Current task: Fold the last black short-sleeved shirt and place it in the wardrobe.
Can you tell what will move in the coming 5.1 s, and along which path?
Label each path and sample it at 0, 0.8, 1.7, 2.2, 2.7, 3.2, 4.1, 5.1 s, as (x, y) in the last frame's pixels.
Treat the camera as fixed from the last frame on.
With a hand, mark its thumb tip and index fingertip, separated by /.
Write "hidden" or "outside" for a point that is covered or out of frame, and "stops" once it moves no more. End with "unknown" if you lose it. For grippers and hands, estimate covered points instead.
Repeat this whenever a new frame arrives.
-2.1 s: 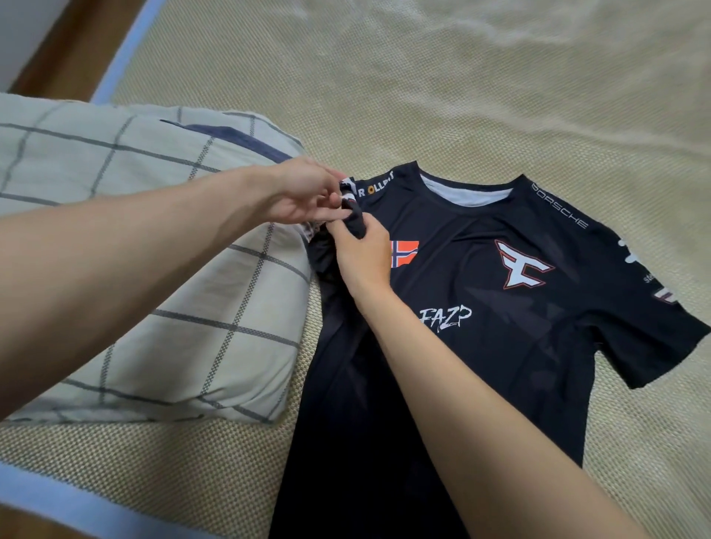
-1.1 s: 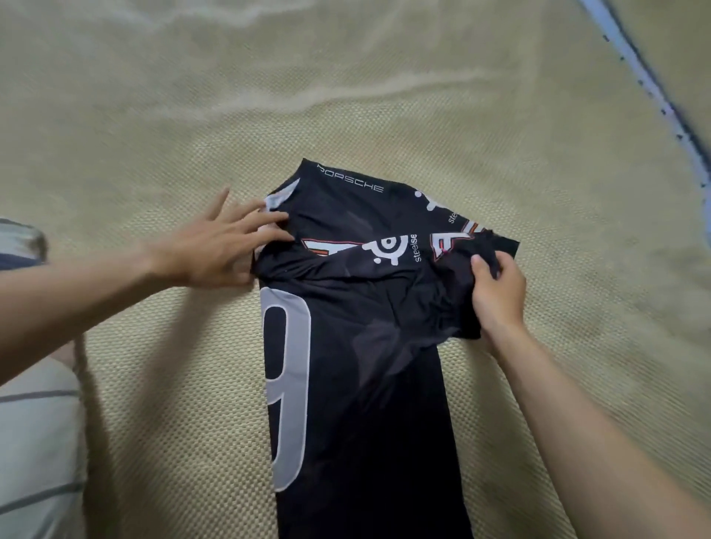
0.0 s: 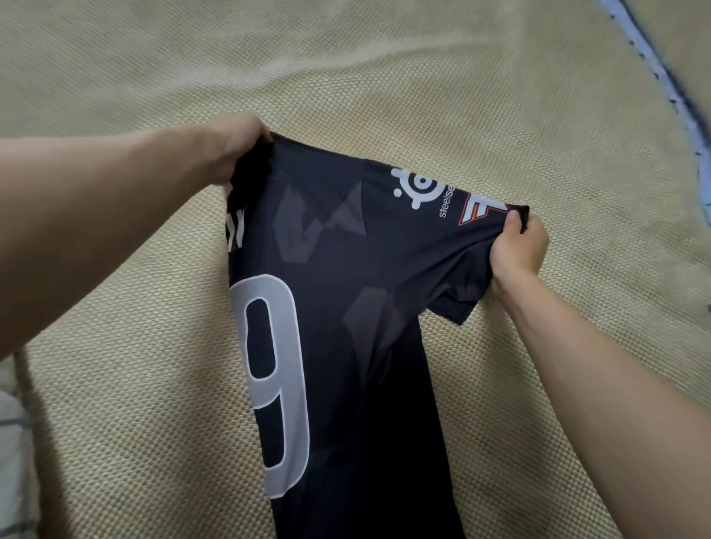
black short-sleeved jersey shirt: (350, 328) (351, 357) (335, 445) (352, 454) (359, 435) (377, 466) (356, 367) (356, 352)
left hand: (272, 144)/(271, 148) (259, 184)/(261, 148) outside outside outside (420, 421)/(426, 384) (372, 282)/(369, 245) (343, 173)/(341, 153)
right hand: (515, 213)/(502, 218) (471, 272)/(507, 272) outside outside outside (432, 512)/(436, 513) (457, 289)/(449, 290) (453, 244)/(459, 251)

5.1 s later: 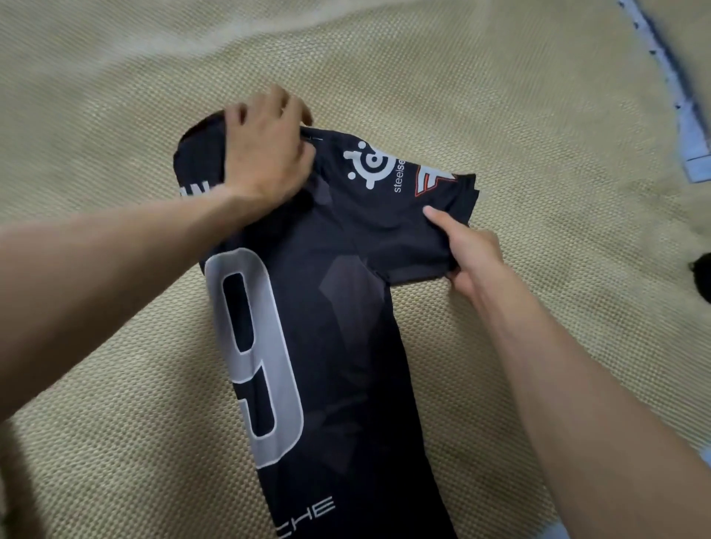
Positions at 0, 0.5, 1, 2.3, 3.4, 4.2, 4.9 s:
black short-sleeved jersey shirt: (328, 328) (339, 324) (317, 327) (347, 410) (376, 508) (368, 501) hidden
left hand: (301, 141)/(299, 120) (395, 229)/(381, 190) (209, 211)/(177, 190) outside outside (306, 483)/(275, 416) unknown
right hand: (421, 211)/(430, 219) (445, 208)/(441, 196) (314, 231)/(323, 213) (453, 446)/(436, 434) outside (409, 457)/(443, 402) unknown

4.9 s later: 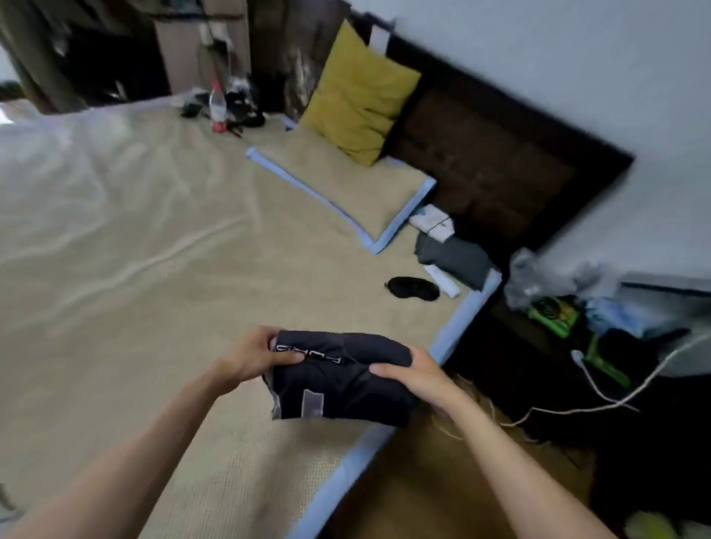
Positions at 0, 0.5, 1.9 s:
black short-sleeved jersey shirt: (339, 378) outside hidden
left hand: (302, 360)/(302, 352) outside unknown

